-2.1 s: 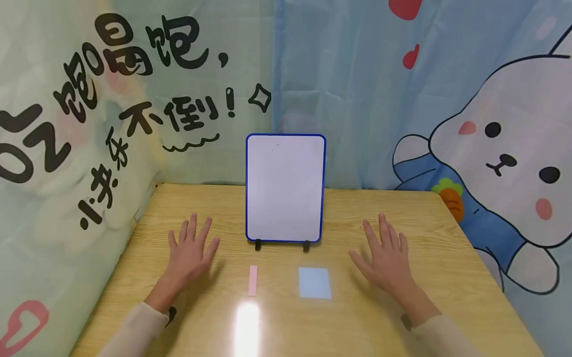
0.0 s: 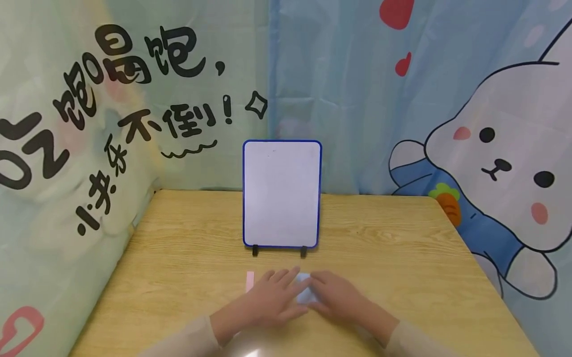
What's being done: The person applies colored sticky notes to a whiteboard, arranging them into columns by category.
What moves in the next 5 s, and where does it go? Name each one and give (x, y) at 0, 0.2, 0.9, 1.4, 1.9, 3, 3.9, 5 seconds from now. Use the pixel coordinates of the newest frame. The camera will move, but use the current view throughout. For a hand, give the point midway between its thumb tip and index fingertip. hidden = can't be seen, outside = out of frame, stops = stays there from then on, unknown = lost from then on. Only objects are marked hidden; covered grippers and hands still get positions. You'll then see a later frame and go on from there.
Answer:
light blue square sticky note: (308, 289) (308, 289) (308, 285) (309, 280) (311, 275) (312, 269) (312, 264) (317, 260)
left hand: (327, 283) (328, 286) (323, 303) stops
right hand: (323, 284) (324, 285) (329, 282) (334, 277) (335, 266) (336, 256) (337, 251) (343, 247)

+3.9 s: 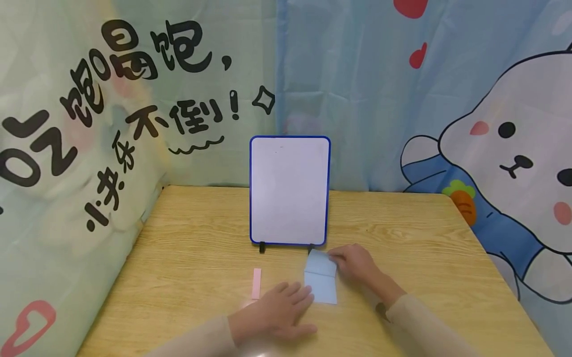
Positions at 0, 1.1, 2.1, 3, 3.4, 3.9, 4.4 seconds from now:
light blue square sticky note: (320, 263) (325, 259) (325, 229) (313, 179) (293, 163) (276, 158) (269, 165)
left hand: (331, 302) (332, 302) (330, 302) (325, 307) (321, 296) (269, 215) (258, 184)
right hand: (345, 250) (351, 246) (355, 225) (342, 180) (322, 164) (305, 160) (296, 166)

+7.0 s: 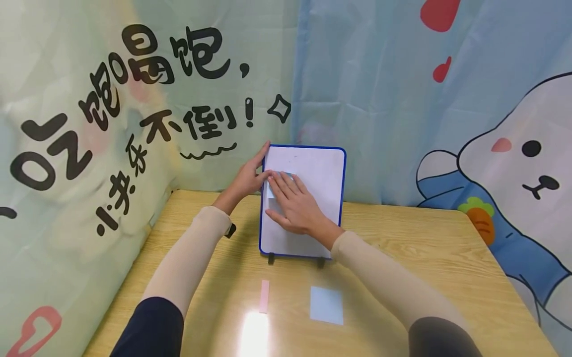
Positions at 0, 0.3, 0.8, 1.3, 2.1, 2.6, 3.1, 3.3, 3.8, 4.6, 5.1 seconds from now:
left hand: (291, 158) (291, 158) (291, 158) (291, 157) (291, 157) (288, 157) (267, 178) (260, 197) (254, 228) (251, 237) (256, 237)
right hand: (289, 192) (294, 190) (303, 190) (293, 190) unknown

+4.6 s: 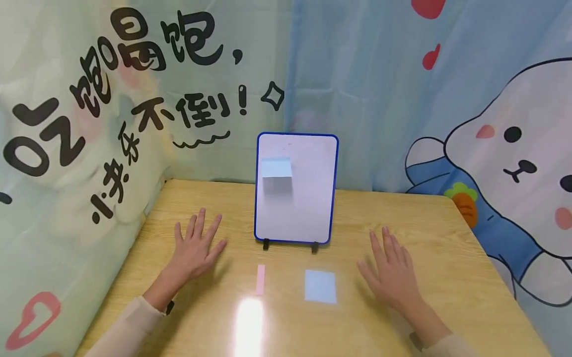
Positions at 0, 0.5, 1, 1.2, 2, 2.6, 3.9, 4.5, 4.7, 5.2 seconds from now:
left hand: (246, 225) (252, 225) (282, 236) (304, 251) (335, 285) (329, 290) (332, 287) (332, 283) (332, 281) (328, 290)
right hand: (378, 242) (375, 240) (356, 243) (348, 251) (334, 281) (334, 280) (330, 284) (329, 285) (329, 284) (334, 280)

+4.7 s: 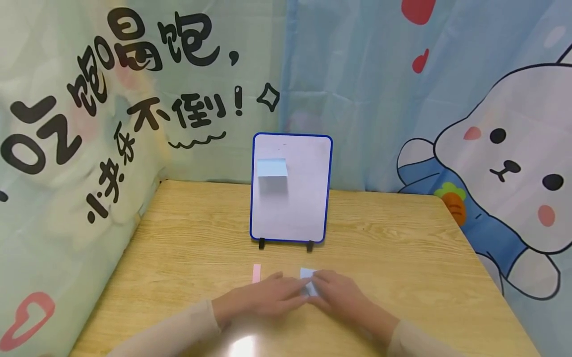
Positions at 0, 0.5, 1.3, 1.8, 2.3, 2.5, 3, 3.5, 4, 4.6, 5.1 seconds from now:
light blue square sticky note: (312, 283) (311, 280) (311, 275) (312, 271) (313, 271) (314, 270) (316, 265) (316, 264) (316, 261) (318, 259) (319, 255)
left hand: (327, 278) (323, 287) (323, 296) (324, 296) unknown
right hand: (324, 282) (329, 278) (334, 269) (334, 264) (335, 260) (338, 259) (340, 252) (340, 250) (342, 248) (344, 246) (346, 243)

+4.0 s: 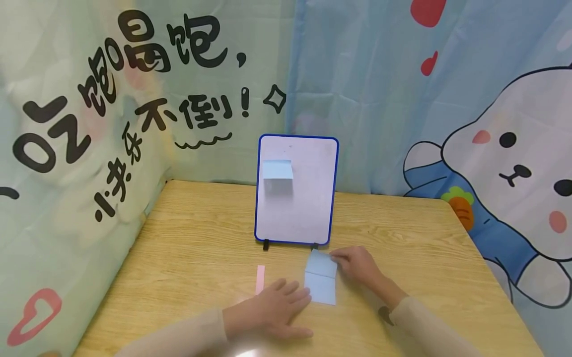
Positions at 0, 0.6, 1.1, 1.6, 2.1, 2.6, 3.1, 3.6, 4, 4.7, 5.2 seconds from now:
light blue square sticky note: (321, 264) (322, 262) (324, 258) (328, 256) (331, 254) (332, 249) (327, 237) (320, 224) (311, 214) (295, 201) (281, 196)
right hand: (347, 251) (348, 248) (351, 246) (356, 245) (360, 245) (358, 242) (355, 231) (349, 219) (341, 211) (325, 200) (312, 198)

